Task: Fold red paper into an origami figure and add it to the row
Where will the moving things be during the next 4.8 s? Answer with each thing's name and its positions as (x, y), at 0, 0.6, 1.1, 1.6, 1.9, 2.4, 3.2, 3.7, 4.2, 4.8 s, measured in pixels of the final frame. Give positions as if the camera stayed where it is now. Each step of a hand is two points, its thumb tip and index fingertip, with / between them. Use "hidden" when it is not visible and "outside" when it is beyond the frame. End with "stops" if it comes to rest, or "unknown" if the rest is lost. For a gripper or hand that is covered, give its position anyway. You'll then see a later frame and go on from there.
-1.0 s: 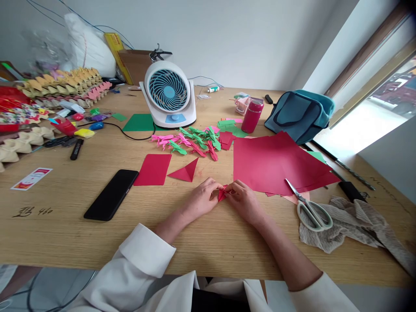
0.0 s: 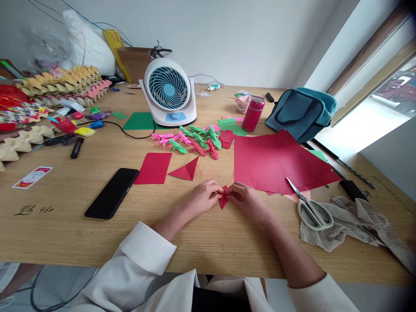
left hand: (218, 194)/(225, 195) (222, 197)/(224, 198) (224, 201)/(226, 199) (222, 201)/(229, 200) (222, 202)/(229, 200) stops
right hand: (229, 195)/(225, 197) (231, 196)/(227, 199) (231, 193)/(226, 194) (230, 190)/(227, 185) (230, 190)/(228, 189) (231, 191)/(225, 191) (232, 190)/(226, 190) (233, 189)/(226, 189) (231, 190)/(227, 188) (229, 185)/(230, 186)

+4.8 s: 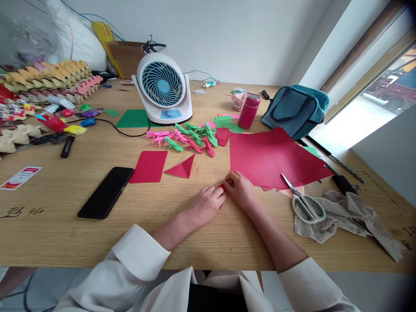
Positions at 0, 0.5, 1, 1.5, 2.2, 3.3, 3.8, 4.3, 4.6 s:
red origami figure in progress: (222, 191) (224, 193) (221, 199) stops
left hand: (219, 201)/(226, 197) (220, 202)/(227, 200) (216, 200)/(222, 199) (217, 195)/(221, 195) (218, 194)/(223, 195) (216, 214)/(221, 194) (217, 215)/(221, 194) stops
right hand: (225, 182)/(226, 184) (228, 183)/(225, 185) (228, 192)/(224, 194) (228, 194)/(223, 194) (228, 194)/(224, 192) (229, 194)/(223, 191) (229, 192)/(221, 190) (227, 191)/(220, 189) (224, 190)/(218, 187)

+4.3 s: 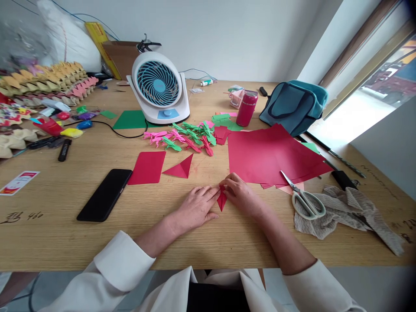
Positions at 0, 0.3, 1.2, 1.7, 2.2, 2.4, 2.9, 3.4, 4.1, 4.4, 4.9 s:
left hand: (218, 214)/(221, 194) (218, 216)/(221, 195) (220, 215)/(222, 194) (212, 209)/(222, 196) (211, 207)/(221, 199) (210, 207)/(221, 199) (208, 206)/(221, 203) (208, 209)/(222, 207) (205, 211)/(223, 208) (211, 210)/(223, 201) (210, 212)/(222, 204)

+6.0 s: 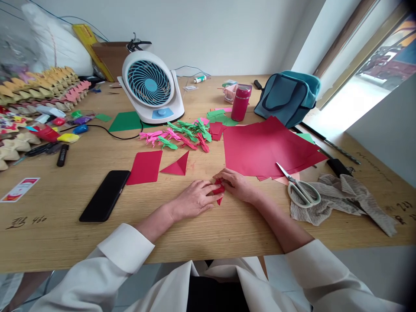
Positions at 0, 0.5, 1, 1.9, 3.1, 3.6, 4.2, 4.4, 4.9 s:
left hand: (214, 206)/(224, 194) (216, 223)/(225, 198) (215, 225)/(226, 198) (208, 200)/(220, 194) (204, 201)/(217, 196) (203, 202)/(217, 199) (202, 207)/(218, 203) (203, 208)/(218, 205) (206, 210)/(219, 207)
right hand: (223, 182)/(214, 181) (223, 182)/(214, 181) (223, 182)/(214, 181) (224, 182)/(214, 183) (215, 186)/(214, 184) stops

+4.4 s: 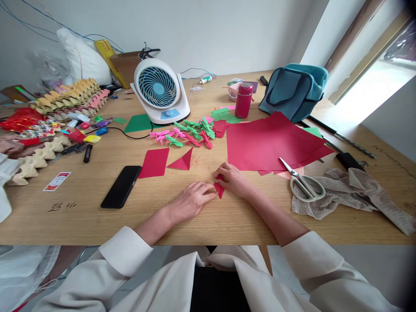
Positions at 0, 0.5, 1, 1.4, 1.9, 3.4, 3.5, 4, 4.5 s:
red origami figure in progress: (220, 187) (219, 188) (219, 188) (219, 187) (219, 184) (217, 172) stops
left hand: (205, 200)/(218, 197) (207, 201)/(219, 199) (204, 208)/(221, 203) (208, 202)/(223, 195) (213, 200)/(224, 193) (220, 170)/(213, 170) (220, 171)/(213, 167) (218, 170)/(215, 173) (216, 169)/(213, 172)
right hand: (218, 180)/(216, 179) (217, 180)/(216, 179) (217, 180)/(216, 179) (218, 180)/(216, 179) (223, 177)/(216, 179) (224, 164)/(222, 166) (221, 168)/(221, 171) (219, 172)/(220, 174) (220, 169)/(220, 171)

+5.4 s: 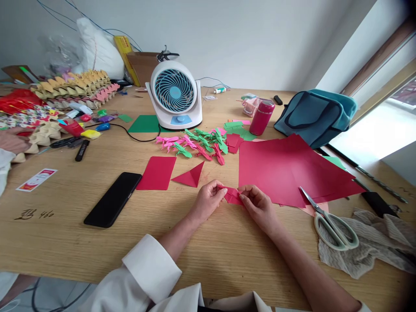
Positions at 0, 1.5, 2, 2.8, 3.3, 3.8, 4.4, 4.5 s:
red origami figure in progress: (231, 195) (227, 208) stops
left hand: (228, 190)/(224, 193) (220, 214)/(228, 215) (219, 220)/(228, 212) (221, 217)/(227, 215) (219, 217)/(227, 215) (224, 214)/(227, 214) (224, 210)/(223, 214) (224, 210)/(223, 213)
right hand: (240, 194)/(239, 194) (230, 219)/(230, 219) (231, 221)/(230, 223) (234, 222)/(230, 227) (234, 221)/(229, 225) (232, 216)/(230, 220) (234, 215)/(232, 218) (233, 216)/(230, 217)

